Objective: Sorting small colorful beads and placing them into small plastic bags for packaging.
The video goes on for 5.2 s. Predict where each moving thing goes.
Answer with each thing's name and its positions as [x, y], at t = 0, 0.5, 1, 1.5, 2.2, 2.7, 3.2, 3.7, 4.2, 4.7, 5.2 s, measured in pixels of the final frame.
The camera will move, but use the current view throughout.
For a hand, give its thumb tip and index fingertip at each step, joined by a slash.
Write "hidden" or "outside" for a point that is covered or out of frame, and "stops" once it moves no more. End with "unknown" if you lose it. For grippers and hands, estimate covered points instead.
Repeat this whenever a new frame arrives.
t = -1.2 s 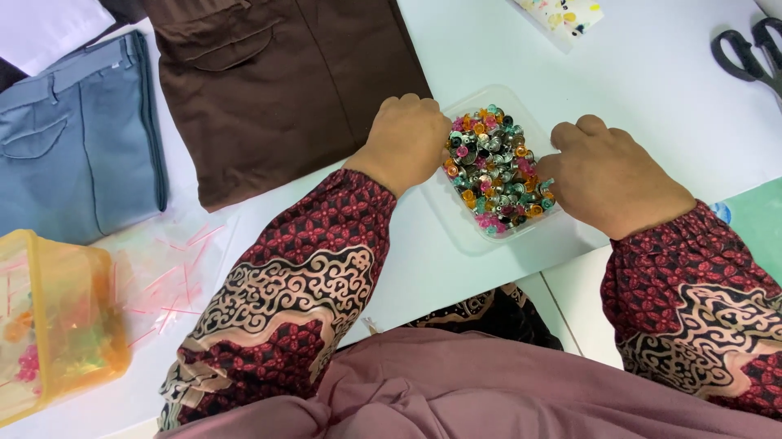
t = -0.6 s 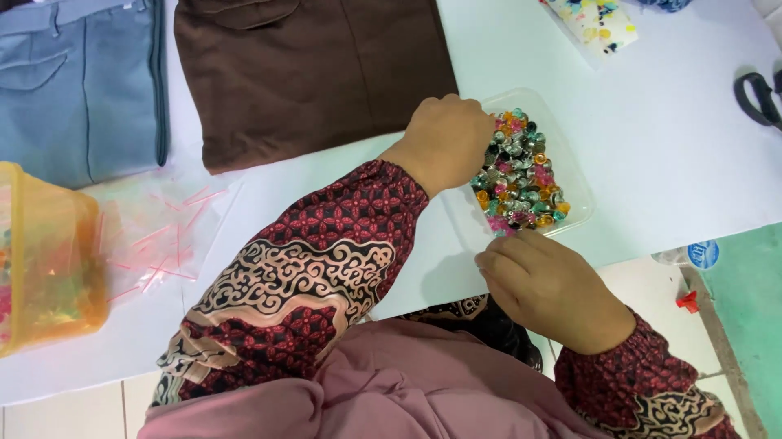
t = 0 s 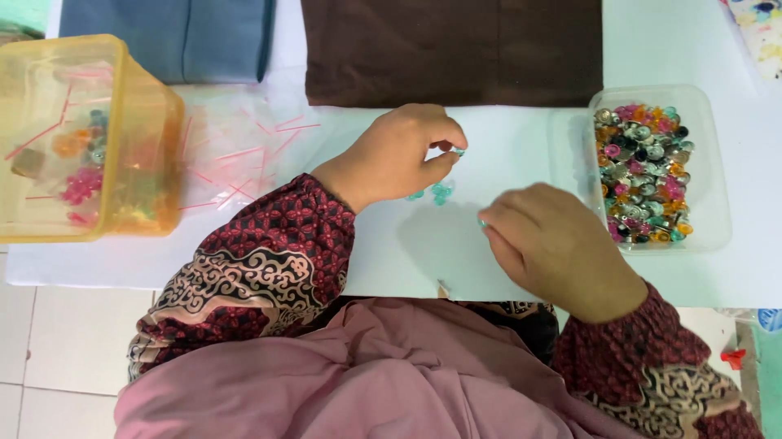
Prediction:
small teal bead: [457, 151] [404, 162] [405, 159] hidden hidden hidden hidden hidden hidden hidden hidden
small teal bead: [483, 223] [427, 152] [427, 161] [423, 163] [426, 166] hidden hidden hidden hidden hidden hidden
left hand: [453, 154]/[459, 153] [398, 163]/[398, 161] [398, 157]/[397, 160] [402, 161]/[409, 165] [391, 169]/[418, 169] [387, 160]/[412, 161] [369, 167]/[403, 147] [357, 353]/[352, 289] [349, 347]/[369, 297] [366, 352]/[354, 335] [384, 283]/[374, 294]
right hand: [489, 228]/[484, 218] [433, 153]/[431, 151] [438, 156]/[429, 157] [445, 153]/[421, 157] [451, 152]/[426, 158] [467, 151]/[442, 145] [486, 163]/[463, 148] [433, 325]/[433, 258] [489, 362]/[453, 262] [445, 326]/[475, 331] [410, 298]/[458, 303]

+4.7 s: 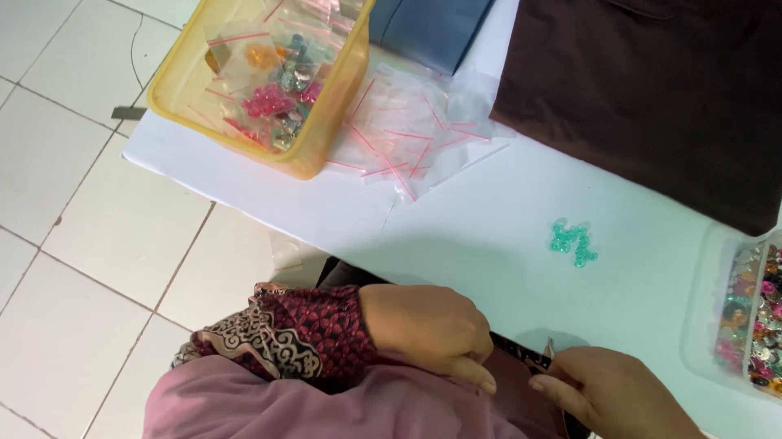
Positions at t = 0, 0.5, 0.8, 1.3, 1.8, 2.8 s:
small clear zip bag: [404, 177] [404, 177] [404, 177] [404, 177] [410, 143] outside
left hand: [492, 386]/[460, 358] [512, 320]/[482, 323] [498, 326]/[487, 324] [402, 204]/[395, 152] [412, 205]/[420, 168] outside
right hand: [532, 382]/[561, 399] [510, 340]/[567, 368] [511, 341]/[559, 361] [414, 154]/[407, 119] [435, 136]/[420, 129] outside

